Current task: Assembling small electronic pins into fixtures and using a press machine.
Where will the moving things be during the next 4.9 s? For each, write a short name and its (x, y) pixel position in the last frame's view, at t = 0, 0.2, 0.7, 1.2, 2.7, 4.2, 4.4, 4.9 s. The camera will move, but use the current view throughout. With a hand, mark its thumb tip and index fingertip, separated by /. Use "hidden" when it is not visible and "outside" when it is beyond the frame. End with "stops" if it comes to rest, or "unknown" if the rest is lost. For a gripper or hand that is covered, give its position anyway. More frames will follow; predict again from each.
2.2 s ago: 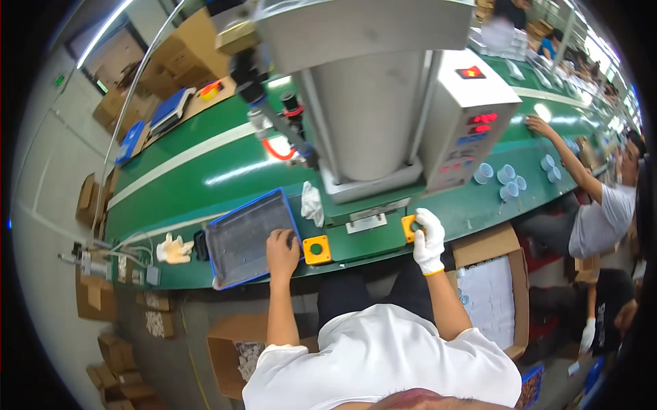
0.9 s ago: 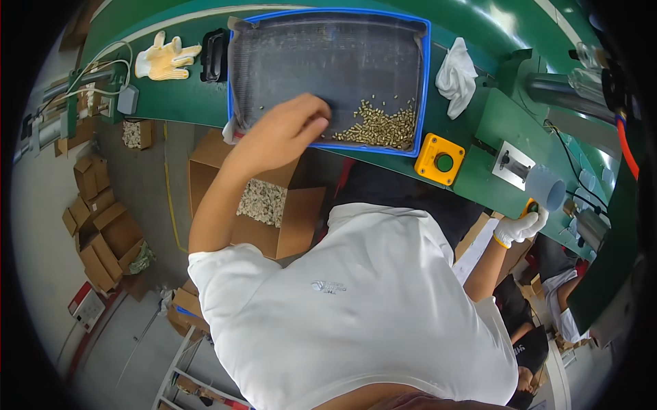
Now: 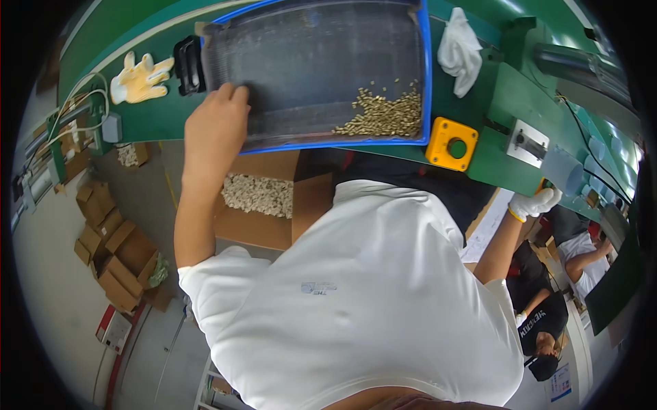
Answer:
light blue plastic cup housing: (562, 170) (562, 170) (562, 170) (562, 170) (562, 170) (586, 206) hidden hidden
pile of small brass pins: (387, 115) (387, 115) (387, 115) (396, 109) (408, 109) hidden hidden hidden
left hand: (250, 106)/(248, 101) (274, 131)/(276, 121) (289, 120)/(274, 130) (366, 120)/(372, 93) (405, 128)/(416, 91) (382, 71)/(373, 69) (376, 68)/(365, 67) (377, 75)/(367, 73)
right hand: (546, 187)/(553, 177) (549, 188)/(553, 178) (541, 183)/(554, 180) (544, 186)/(555, 179) (537, 174)/(553, 177) (585, 178)/(600, 179) (588, 98)/(591, 93) (586, 156)/(597, 162)

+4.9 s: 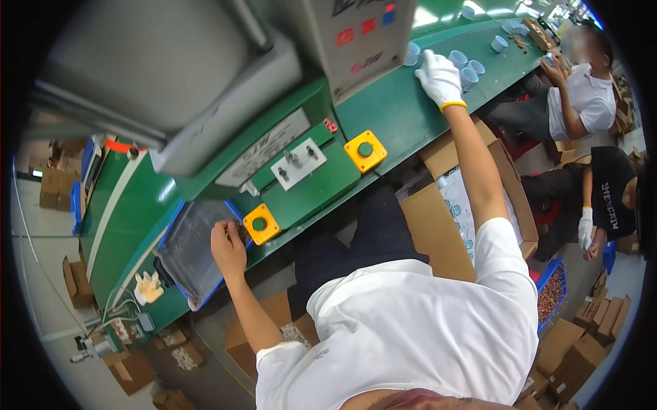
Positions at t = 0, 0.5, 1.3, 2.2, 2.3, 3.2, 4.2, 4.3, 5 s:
light blue plastic cup housing: (431, 66) (290, 160) hidden (288, 157) stops
left hand: (231, 223)/(230, 226) (230, 225)/(229, 226) (268, 230)/(264, 229) (259, 198)/(254, 195) (261, 184)/(255, 180) (254, 146)/(241, 139) (276, 157)/(270, 150) (273, 160)/(269, 151) (265, 220)/(261, 220)
right hand: (419, 70)/(428, 55) (283, 174)/(280, 133) (369, 155)/(365, 148) (371, 142)/(369, 132) (371, 142)/(369, 132) (373, 141)/(369, 132) (371, 145)/(370, 134) (372, 146)/(371, 135) (362, 149)/(362, 143)

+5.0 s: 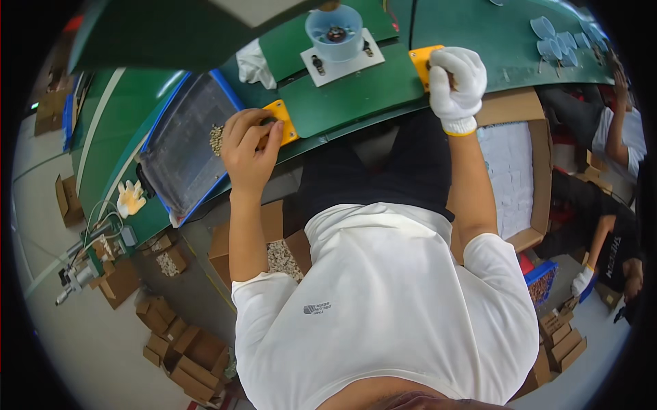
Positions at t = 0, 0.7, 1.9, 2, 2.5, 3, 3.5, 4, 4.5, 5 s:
light blue plastic cup housing: hidden hidden outside outside outside (328, 40) (337, 39) (337, 44) stops
left hand: (276, 123)/(271, 123) (238, 140)/(231, 134) (217, 143)/(215, 139) (216, 142)/(214, 137) (196, 144)/(201, 141) (222, 144)/(219, 143) (209, 143)/(206, 138) (262, 140)/(260, 138) (258, 126)/(257, 121) (266, 105)/(265, 103)
right hand: (430, 65)/(433, 57) (450, 77)/(448, 59) outside outside outside (312, 57)/(324, 1) (320, 53)/(339, 0) (424, 61)/(425, 52) (473, 52)/(449, 35) (435, 60)/(432, 49)

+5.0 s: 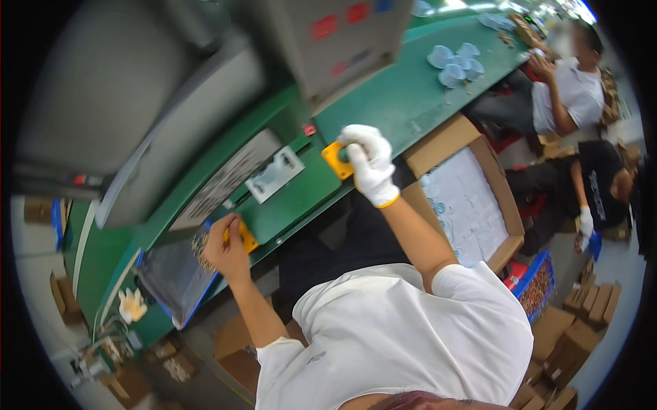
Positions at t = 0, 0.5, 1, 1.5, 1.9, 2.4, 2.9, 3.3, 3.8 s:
left hand: (233, 218)/(232, 216) (231, 194)/(226, 182) (261, 156)/(250, 135) (263, 156)/(253, 136) (263, 150)/(248, 121) (249, 240)/(239, 237) (218, 237)/(212, 231) (206, 239)/(204, 239) (203, 240)/(202, 240)
right hand: (351, 146)/(346, 139) (361, 142)/(355, 131) (360, 144)/(354, 133) (359, 142)/(355, 132) (359, 145)/(355, 131) (353, 155)/(351, 149) (366, 155)/(360, 143) (355, 161)/(353, 149) (255, 182)/(258, 138)

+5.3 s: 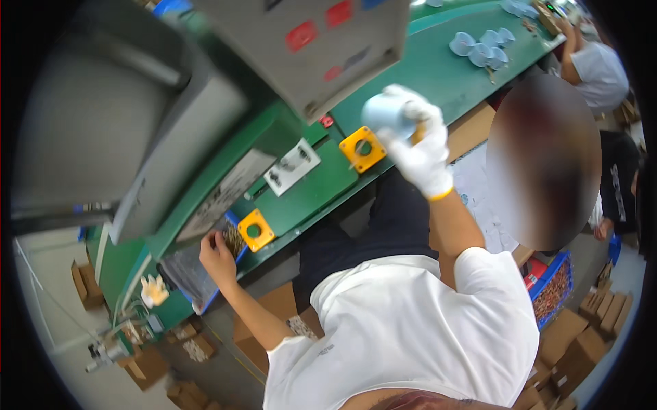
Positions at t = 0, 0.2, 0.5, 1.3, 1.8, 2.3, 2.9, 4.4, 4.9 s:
light blue plastic cup housing: (388, 115) (309, 159) (291, 170) (288, 175) hidden hidden (285, 166) stops
left hand: (219, 232)/(217, 231) (223, 227)/(220, 225) (223, 230)/(220, 228) (265, 235)/(263, 233) (261, 233)/(260, 231) (262, 235)/(260, 233) (255, 233)/(254, 228) (251, 174)/(240, 168) (269, 153)/(263, 149)
right hand: (378, 136)/(400, 108) (301, 181)/(306, 124) (280, 183)/(276, 140) (274, 177)/(272, 143) (283, 178)/(279, 147) (278, 179)/(272, 144) (363, 145)/(364, 142) (371, 143)/(368, 125) (367, 146)/(365, 130)

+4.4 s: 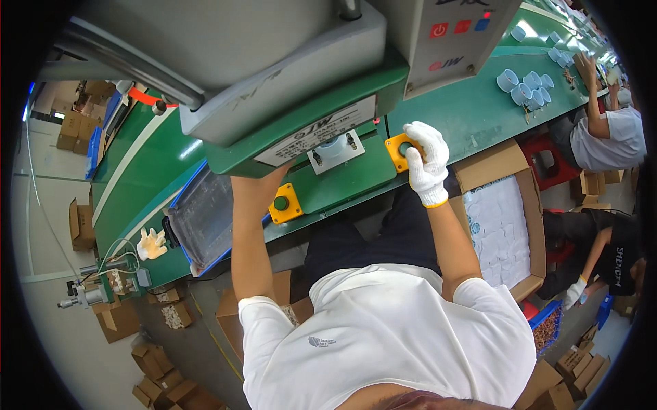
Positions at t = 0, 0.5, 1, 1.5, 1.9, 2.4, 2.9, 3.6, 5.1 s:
light blue plastic cup housing: (507, 80) (507, 80) (507, 80) (507, 80) (507, 80) (507, 80) (507, 80) (507, 80) (335, 149)
left hand: (293, 148)/(283, 140) (312, 134)/(306, 129) (307, 131)/(302, 124) (285, 205)/(277, 203) (248, 195)/(241, 184) (249, 189)/(247, 185) stops
right hand: (408, 148)/(409, 130) (405, 149)/(406, 134) (404, 149)/(405, 136) (401, 161)/(401, 154) (411, 142)/(407, 125) (406, 144)/(404, 133) (331, 162)/(348, 112) (406, 41)/(415, 41) (319, 158)/(332, 140)

